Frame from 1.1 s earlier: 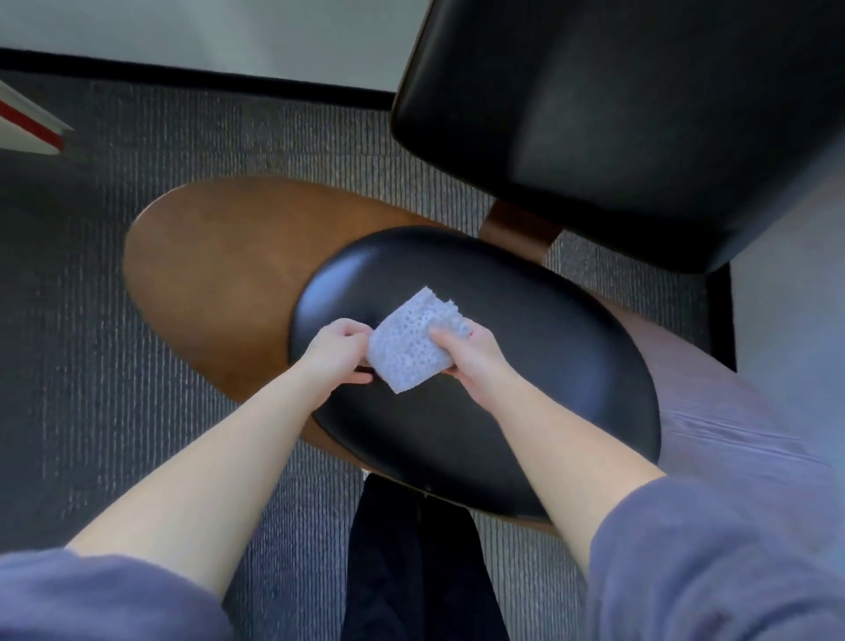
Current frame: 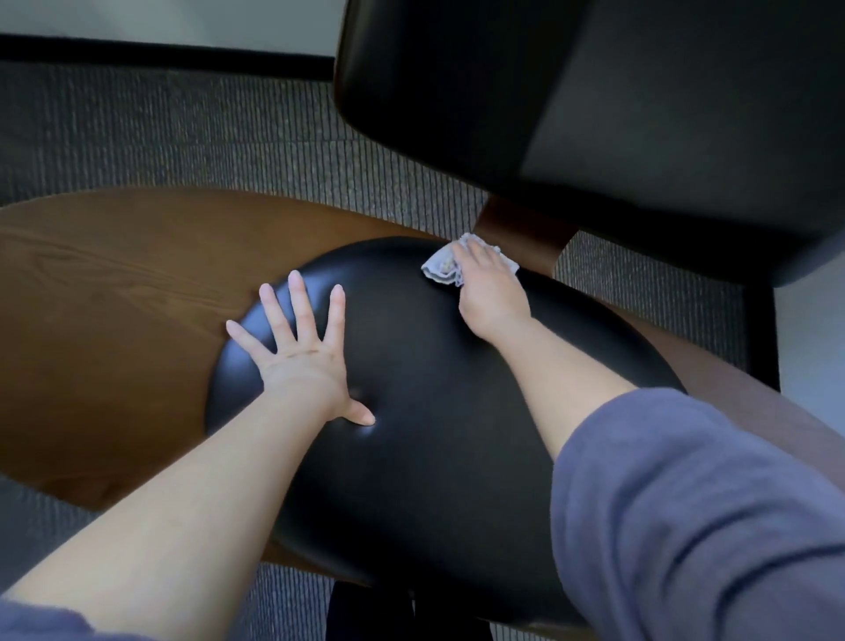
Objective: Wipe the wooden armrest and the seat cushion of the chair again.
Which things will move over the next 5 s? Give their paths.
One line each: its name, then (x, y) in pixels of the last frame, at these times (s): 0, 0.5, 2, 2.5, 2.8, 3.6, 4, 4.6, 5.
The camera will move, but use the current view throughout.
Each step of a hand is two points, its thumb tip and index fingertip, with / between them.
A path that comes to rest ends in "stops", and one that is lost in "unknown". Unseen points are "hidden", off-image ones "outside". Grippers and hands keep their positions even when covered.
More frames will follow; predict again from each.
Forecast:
small pale patterned cloth: (465, 260) (589, 310) (448, 461) (499, 501) (346, 513) (289, 533) (223, 449) (301, 285) (405, 297)
left hand: (386, 411)/(323, 284) (389, 409)/(324, 281) (346, 495)/(346, 380) (348, 490)/(340, 379) (323, 488)/(342, 378) (199, 438)/(172, 370) (150, 422)/(138, 357) (271, 389)/(225, 331) (302, 370)/(240, 315)
right hand: (475, 283)/(460, 237) (584, 332)/(584, 294) (453, 516)/(446, 454) (485, 552)/(496, 488) (351, 554)/(337, 494) (317, 565)/(282, 527) (249, 483)/(217, 441) (312, 319)/(292, 268) (417, 318)/(414, 298)

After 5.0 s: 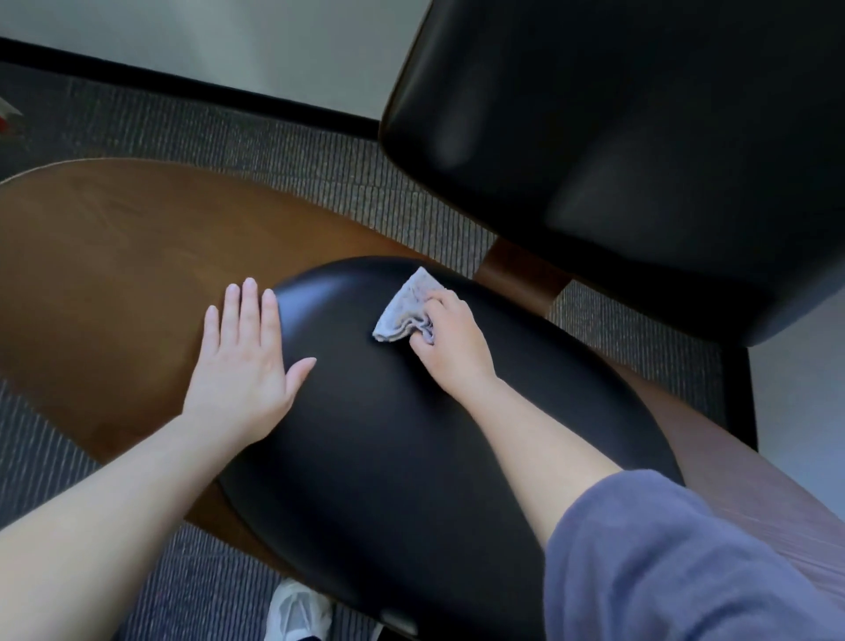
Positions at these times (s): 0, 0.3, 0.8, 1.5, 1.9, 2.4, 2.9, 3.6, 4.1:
small pale patterned cloth: (411, 308) (426, 307) (253, 308) (313, 582) (462, 640) outside outside outside outside
left hand: (306, 355)/(259, 297) (301, 354)/(261, 293) (144, 410)/(139, 339) (151, 460)/(144, 388) (297, 527)/(301, 451) outside/(423, 582) outside outside outside
right hand: (419, 328)/(418, 312) (429, 322)/(440, 305) (267, 324)/(264, 308) (321, 614)/(318, 610) outside outside outside outside outside

